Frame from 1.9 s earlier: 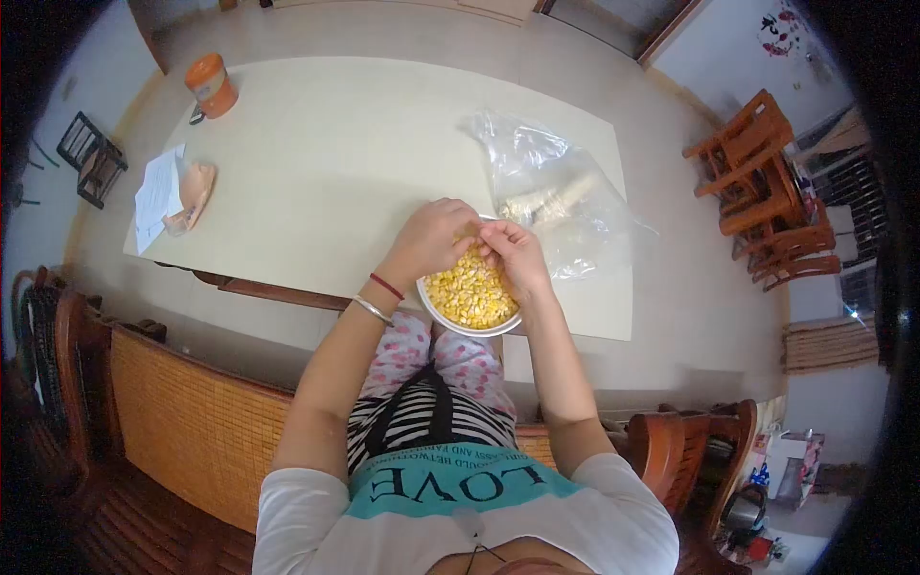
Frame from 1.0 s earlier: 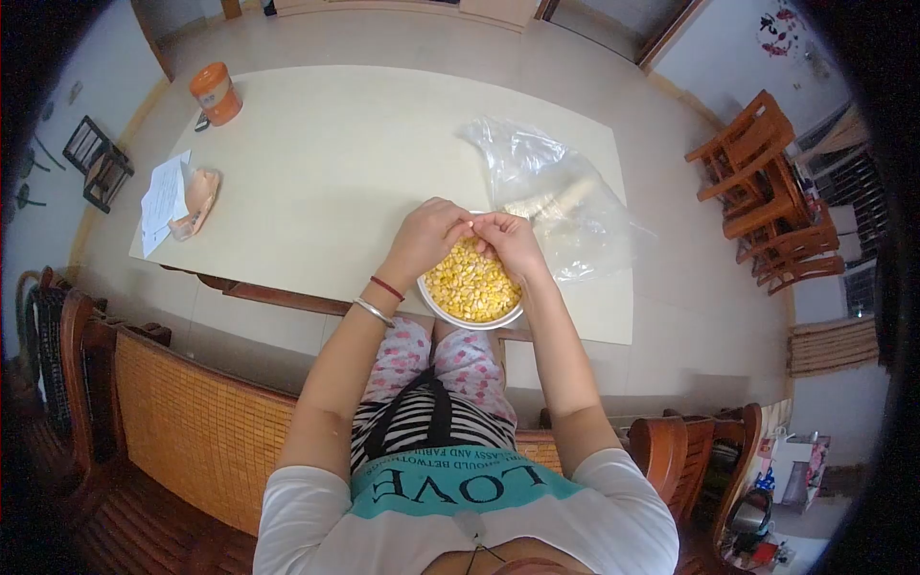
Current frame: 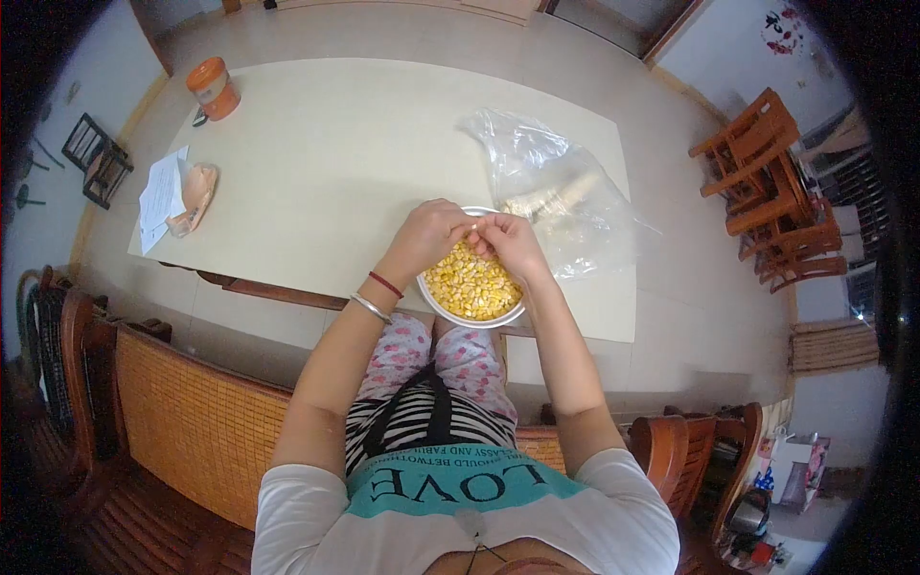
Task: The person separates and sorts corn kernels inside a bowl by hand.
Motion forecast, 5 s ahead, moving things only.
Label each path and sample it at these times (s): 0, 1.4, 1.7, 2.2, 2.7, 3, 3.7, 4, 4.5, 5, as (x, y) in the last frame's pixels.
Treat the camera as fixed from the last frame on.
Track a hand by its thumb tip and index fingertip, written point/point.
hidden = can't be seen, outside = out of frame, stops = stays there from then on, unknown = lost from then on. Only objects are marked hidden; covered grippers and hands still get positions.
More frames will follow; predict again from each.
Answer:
right hand: (481, 229)/(471, 231) (477, 226)/(469, 226) (475, 227)/(468, 225) (477, 223)/(469, 223) (476, 227)/(471, 232) (478, 226)/(472, 231) (475, 225)/(472, 229) (478, 224)/(474, 227) (578, 227)/(573, 233) (589, 215)/(590, 214)

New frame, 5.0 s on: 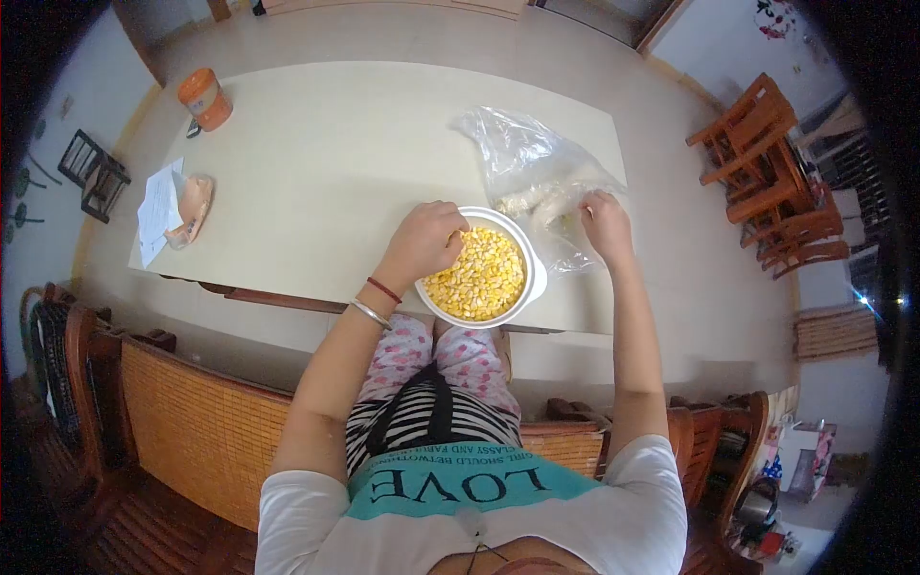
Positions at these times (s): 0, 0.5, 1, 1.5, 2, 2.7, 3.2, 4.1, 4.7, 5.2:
right hand: (584, 210)/(585, 209) (591, 220)/(594, 222) (549, 226)/(546, 216) (482, 245)/(478, 237) (493, 253)/(485, 241) (454, 240)/(448, 238) (498, 262)/(492, 260) (497, 258)/(494, 254) (463, 247)/(460, 248) (464, 241)/(471, 245)

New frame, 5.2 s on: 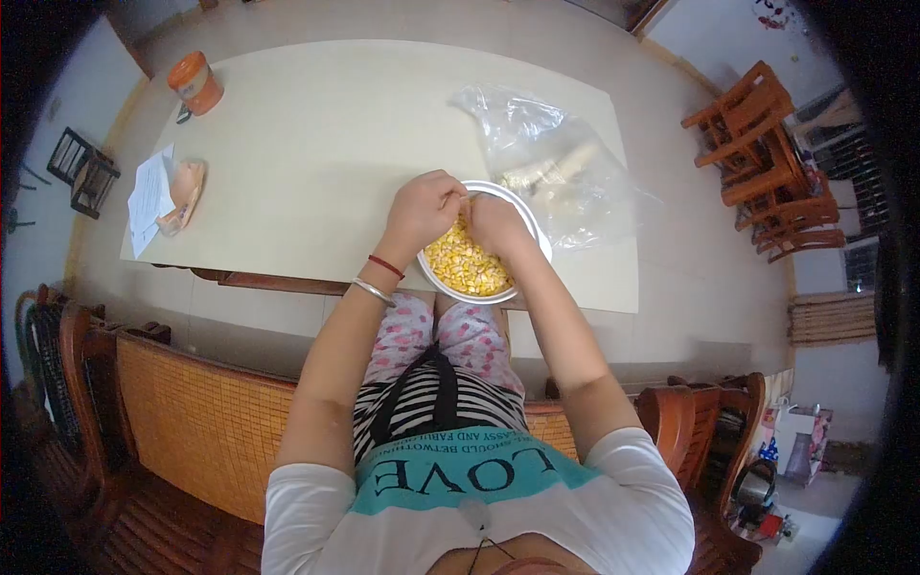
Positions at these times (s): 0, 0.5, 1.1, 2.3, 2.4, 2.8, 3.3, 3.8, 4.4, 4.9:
handful of yellow corn kernels: (448, 198) (447, 198) (445, 195) (474, 209) (471, 208) (474, 209) (472, 210) (477, 211) (445, 212) (443, 211)
left hand: (456, 195)/(460, 192) (454, 195)/(459, 193) (453, 195)/(456, 191) (471, 212)/(471, 207) (467, 211)/(468, 205) (469, 212)/(471, 205) (466, 212)/(472, 201) (475, 220)/(477, 209) (462, 202)/(459, 197) (461, 202)/(458, 197)
right hand: (468, 215)/(475, 220) (458, 208)/(455, 217) (465, 214)/(459, 227) (476, 210)/(464, 208) (477, 206)/(467, 207) (477, 208)/(469, 210) (475, 208)/(471, 210) (474, 216)/(473, 222) (588, 204)/(589, 209) (589, 194)/(586, 188)

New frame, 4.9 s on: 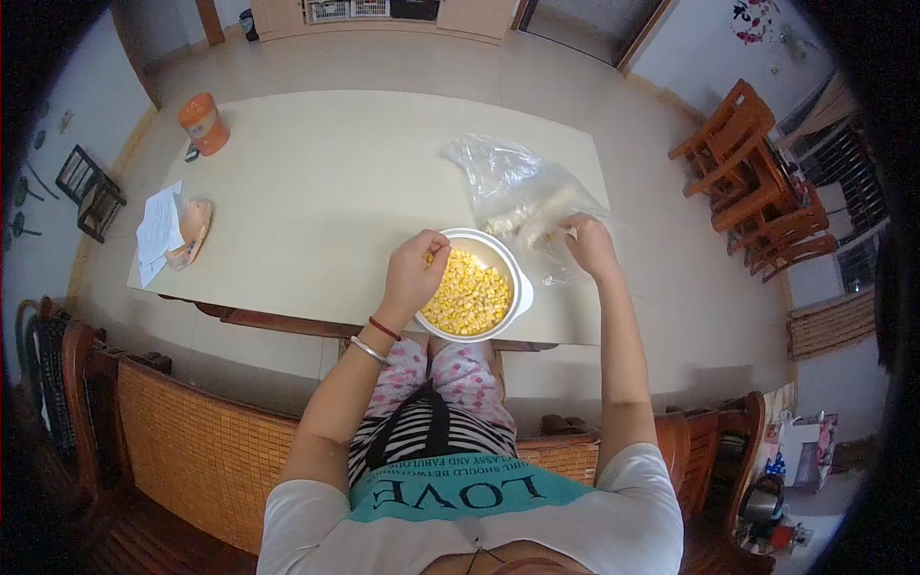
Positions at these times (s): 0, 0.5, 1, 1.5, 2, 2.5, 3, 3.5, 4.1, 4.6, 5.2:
handful of yellow corn kernels: (430, 257) (428, 257) (426, 257) (427, 253) (455, 268) (460, 263) (455, 260) (456, 258) stops
left hand: (446, 249)/(443, 244) (442, 247)/(440, 243) (441, 244)/(439, 242) (438, 243)/(436, 239) (439, 244)/(436, 239) (454, 270)/(452, 259) (453, 259)/(450, 254) stops
right hand: (568, 234)/(566, 229) (518, 252)/(508, 239) (468, 265)/(463, 263) (460, 266)/(453, 259) (462, 263)/(450, 257) (462, 265)/(450, 253) (459, 261)/(451, 257) (462, 259)/(460, 263) stops

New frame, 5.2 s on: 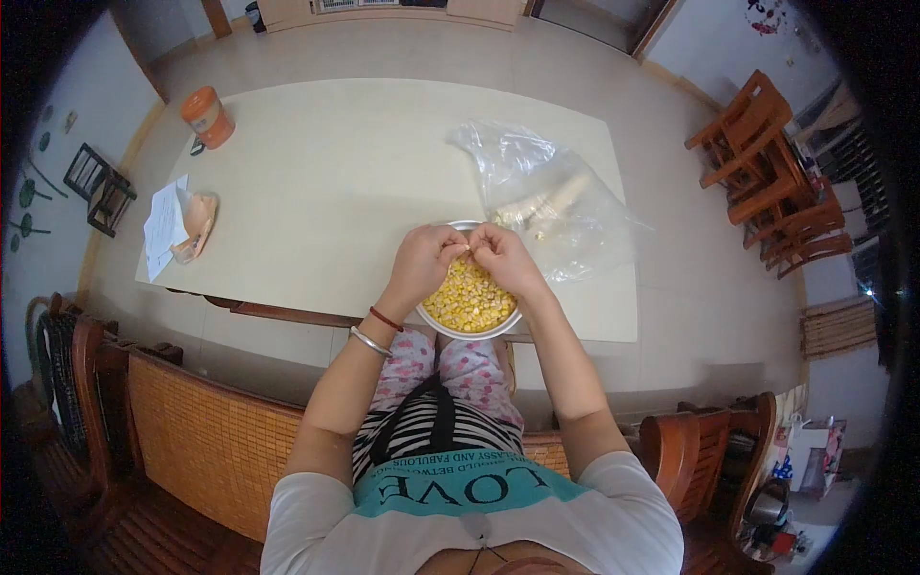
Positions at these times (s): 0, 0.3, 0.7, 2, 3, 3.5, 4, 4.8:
handful of yellow corn kernels: (467, 247) (467, 245) (447, 253) (448, 255) (447, 251) stops
right hand: (472, 252)/(471, 252) (474, 250)/(474, 250) (548, 257)/(548, 254) (498, 301)/(499, 300) (506, 302)/(504, 306) (496, 274)/(486, 271) (494, 302)/(489, 303) (478, 275)/(486, 274)

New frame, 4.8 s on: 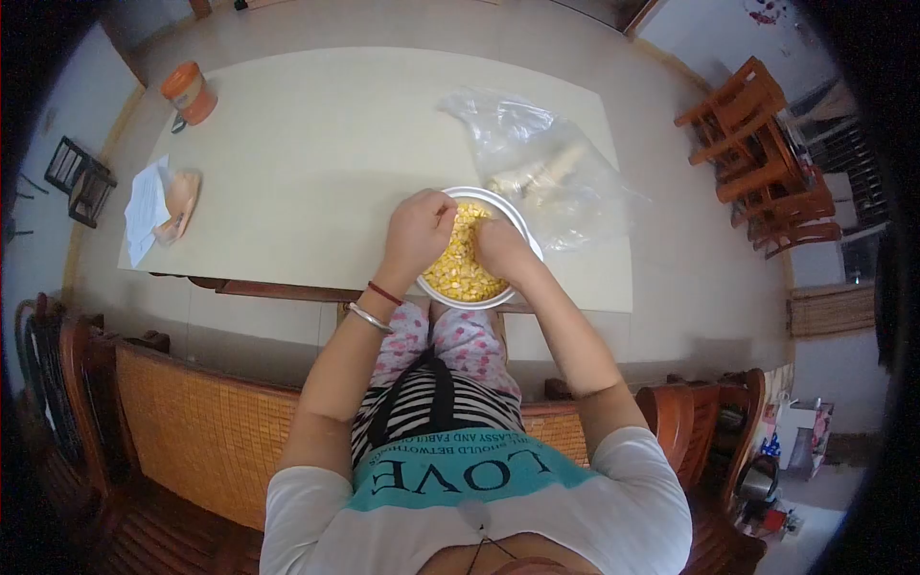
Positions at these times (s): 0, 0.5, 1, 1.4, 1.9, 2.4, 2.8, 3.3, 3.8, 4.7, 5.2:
handful of yellow corn kernels: (441, 214) (442, 217) (446, 246) (469, 273) hidden hidden hidden hidden (453, 221) (462, 222) (465, 227)
left hand: (452, 209)/(449, 208) (451, 210)/(448, 208) (466, 257)/(464, 250) (472, 290)/(474, 280) (476, 290)/(477, 283) (481, 286)/(482, 278) (478, 281)/(481, 280) (484, 285)/(494, 287) (455, 225)/(459, 214) (462, 231)/(455, 224) (465, 236)/(454, 228)
right hand: (476, 244)/(483, 242) (454, 227)/(468, 237) (455, 233)/(457, 236) (458, 233)/(452, 240) (456, 204)/(451, 240) (455, 208)/(443, 237) (454, 208)/(445, 232) (459, 203)/(455, 234) (464, 198)/(445, 217) (467, 227)/(468, 231) (470, 235)/(467, 238)

